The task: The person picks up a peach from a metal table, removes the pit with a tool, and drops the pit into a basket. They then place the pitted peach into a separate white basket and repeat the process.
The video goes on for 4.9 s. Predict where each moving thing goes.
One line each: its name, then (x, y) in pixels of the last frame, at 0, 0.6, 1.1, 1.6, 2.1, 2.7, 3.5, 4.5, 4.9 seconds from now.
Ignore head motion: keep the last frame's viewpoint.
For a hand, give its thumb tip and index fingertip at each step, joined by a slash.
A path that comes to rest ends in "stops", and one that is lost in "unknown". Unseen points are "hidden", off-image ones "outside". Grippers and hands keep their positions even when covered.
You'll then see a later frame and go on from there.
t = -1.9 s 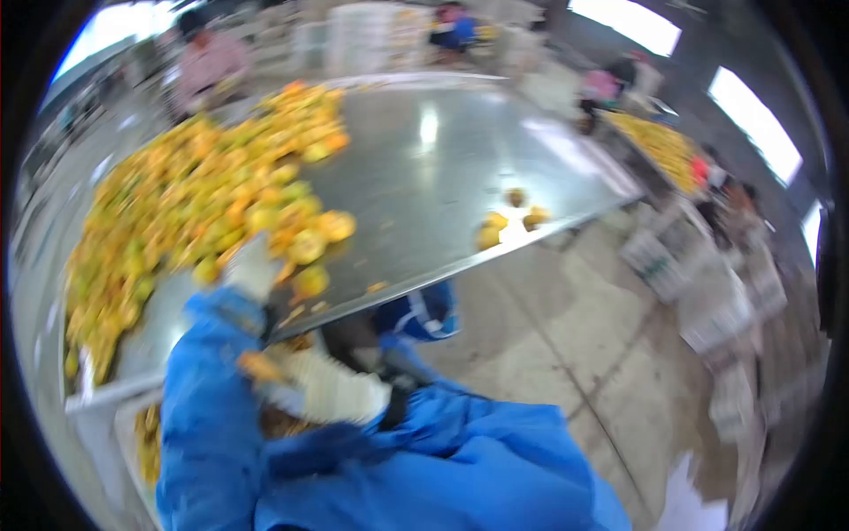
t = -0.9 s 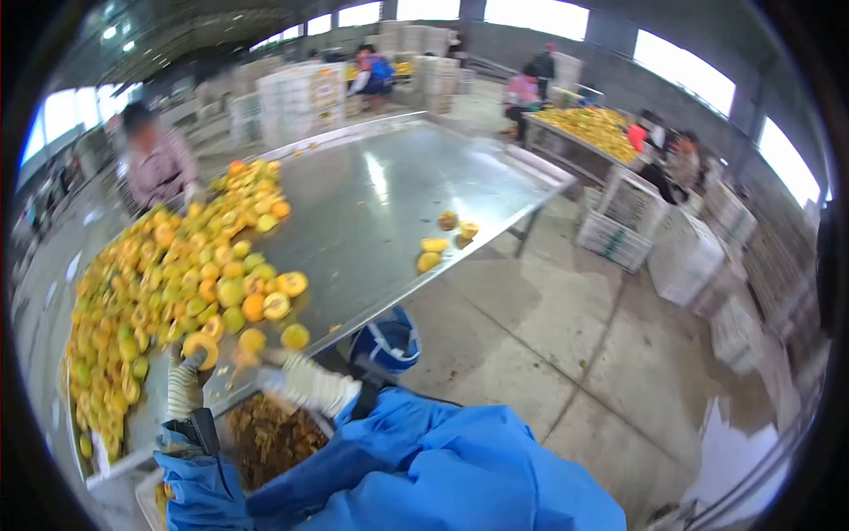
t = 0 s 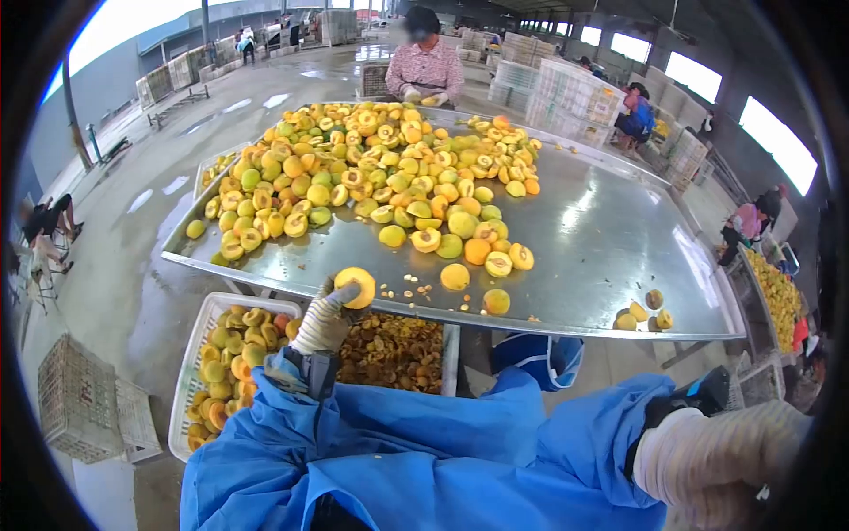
wooden-handled pitting tool: hidden hidden (727, 391) (646, 428) (647, 442) (625, 437) (624, 462) (397, 315) (391, 327)
yellow peach half: (354, 287) (364, 292) (366, 294) (367, 295) (369, 297) (373, 299) (370, 294) (373, 308) (373, 312)
left hand: (353, 284)/(351, 271) (363, 289)/(362, 275) (367, 292)/(366, 277) (365, 294)/(369, 283) (366, 295)/(368, 281) (372, 301)/(371, 283) (362, 292)/(370, 283) (357, 284)/(380, 282) (359, 289)/(379, 288)

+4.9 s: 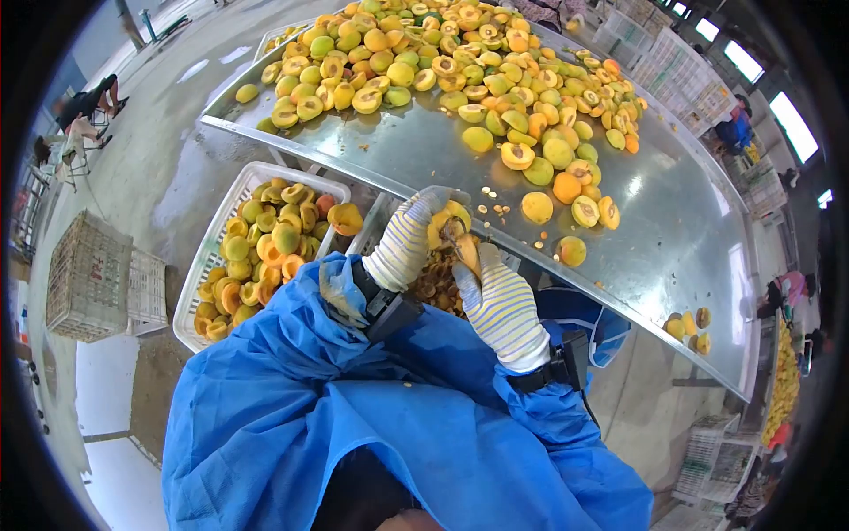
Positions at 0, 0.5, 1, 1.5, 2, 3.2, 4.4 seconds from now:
wooden-handled pitting tool: (464, 248) (471, 249) (458, 256) (450, 267) (456, 260) (450, 271) (452, 271)
yellow peach half: (448, 224) (447, 227) (446, 234) (446, 241) (456, 239) (447, 246) (460, 243)
left hand: (440, 192)/(463, 197) (439, 195)/(457, 198) (443, 199)/(453, 205) (453, 204)/(456, 225) (462, 203)/(468, 216) (468, 214)/(468, 233) (469, 195)/(480, 227)
right hand: (460, 269)/(476, 259) (466, 266)/(483, 252) (455, 276)/(474, 269) (440, 284)/(442, 276) (448, 278)/(448, 256) (450, 280)/(445, 296) (457, 275)/(446, 293)

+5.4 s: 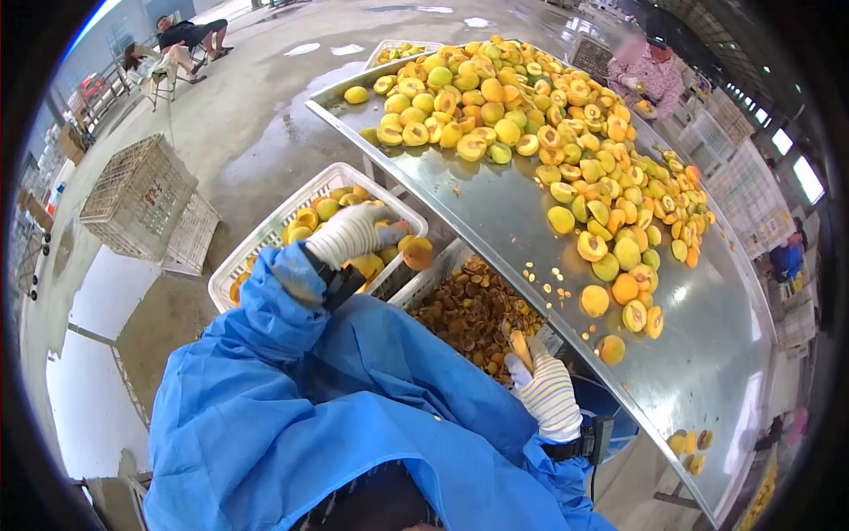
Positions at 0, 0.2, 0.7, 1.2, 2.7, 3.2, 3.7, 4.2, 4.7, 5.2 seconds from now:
wooden-handled pitting tool: (519, 346) (512, 343) (510, 339) (563, 327) (516, 338) (508, 342) (503, 348) (535, 342) (529, 352) (575, 351)
yellow-green peach half: (450, 135) (450, 135) (485, 189) (536, 279) (514, 310) (510, 311) (516, 321) (495, 282) hidden hidden
left hand: (399, 232)/(397, 223) (437, 158)/(438, 147) (491, 174)/(494, 154) (543, 231)/(555, 254) (519, 254)/(539, 296) (525, 257)/(533, 303) (540, 276)/(541, 313) (516, 295)/(517, 272) (449, 224)/(449, 189) (605, 262)/(589, 243)
right hand: (510, 357)/(524, 343) (502, 354)/(515, 339) (504, 352)/(514, 341) (550, 341)/(556, 323) (507, 352)/(503, 344) (520, 343)/(494, 363) (513, 346)/(487, 370) (528, 355)/(518, 360) (525, 370)/(527, 358) (553, 371)/(558, 356)

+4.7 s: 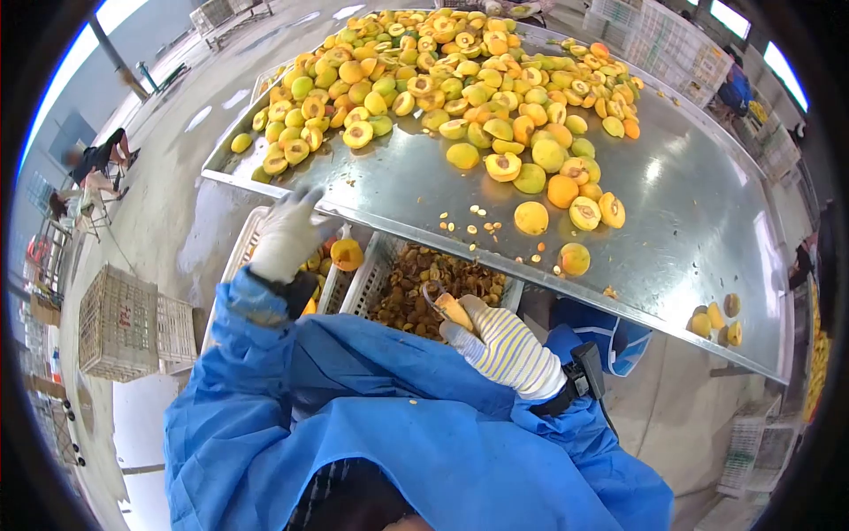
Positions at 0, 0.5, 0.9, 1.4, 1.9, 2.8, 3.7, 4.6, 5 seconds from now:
wooden-handled pitting tool: (450, 308) (496, 287) (502, 277) (458, 281) (450, 295) (445, 298) (441, 315) (448, 309) (442, 318)
yellow-orange peach half: (503, 166) (512, 177) (469, 176) (430, 265) (428, 276) (438, 276) (442, 283) hidden hidden
left hand: (332, 221)/(320, 190) (523, 175)/(500, 164) (472, 171)/(479, 155) (400, 224)/(448, 235) (407, 230)/(447, 257) (418, 242)/(445, 250) (437, 244)/(463, 259) (286, 241)/(282, 236) (281, 239)/(275, 236)
right hand: (447, 330)/(456, 314) (478, 318)/(480, 300) (491, 299)/(489, 274) (449, 303)/(466, 286) (443, 312)/(465, 301) (437, 309)/(429, 325) (455, 300)/(437, 336) (443, 330)/(459, 324) (440, 340)/(458, 325)

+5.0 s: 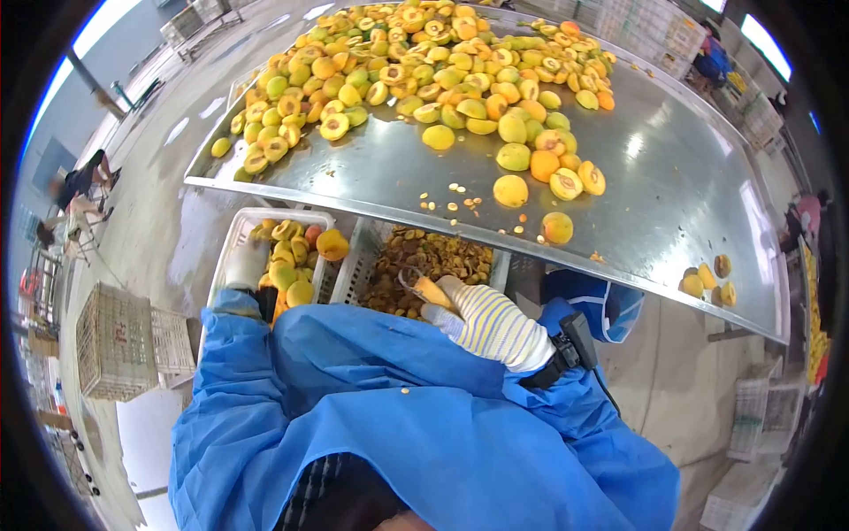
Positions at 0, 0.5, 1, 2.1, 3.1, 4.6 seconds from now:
wooden-handled pitting tool: (428, 291) (481, 264) (467, 242) (441, 271) (450, 280) (480, 241)
orange peach half: (511, 191) (523, 195) (422, 212) (429, 244) hidden hidden
red-blushed yellow peach half: (556, 227) (556, 227) (556, 227) (556, 227) (556, 227) (441, 210)
left hand: (266, 234)/(261, 233) (518, 210)/(528, 187) (395, 172)/(439, 188) (411, 198)/(442, 230) (347, 205)/(344, 197) (418, 164)/(457, 182)
right hand: (428, 312)/(445, 297) (467, 287)/(469, 263) (458, 265)/(466, 250) (434, 301)/(430, 273) (440, 301)/(457, 284) (475, 264)/(473, 248)

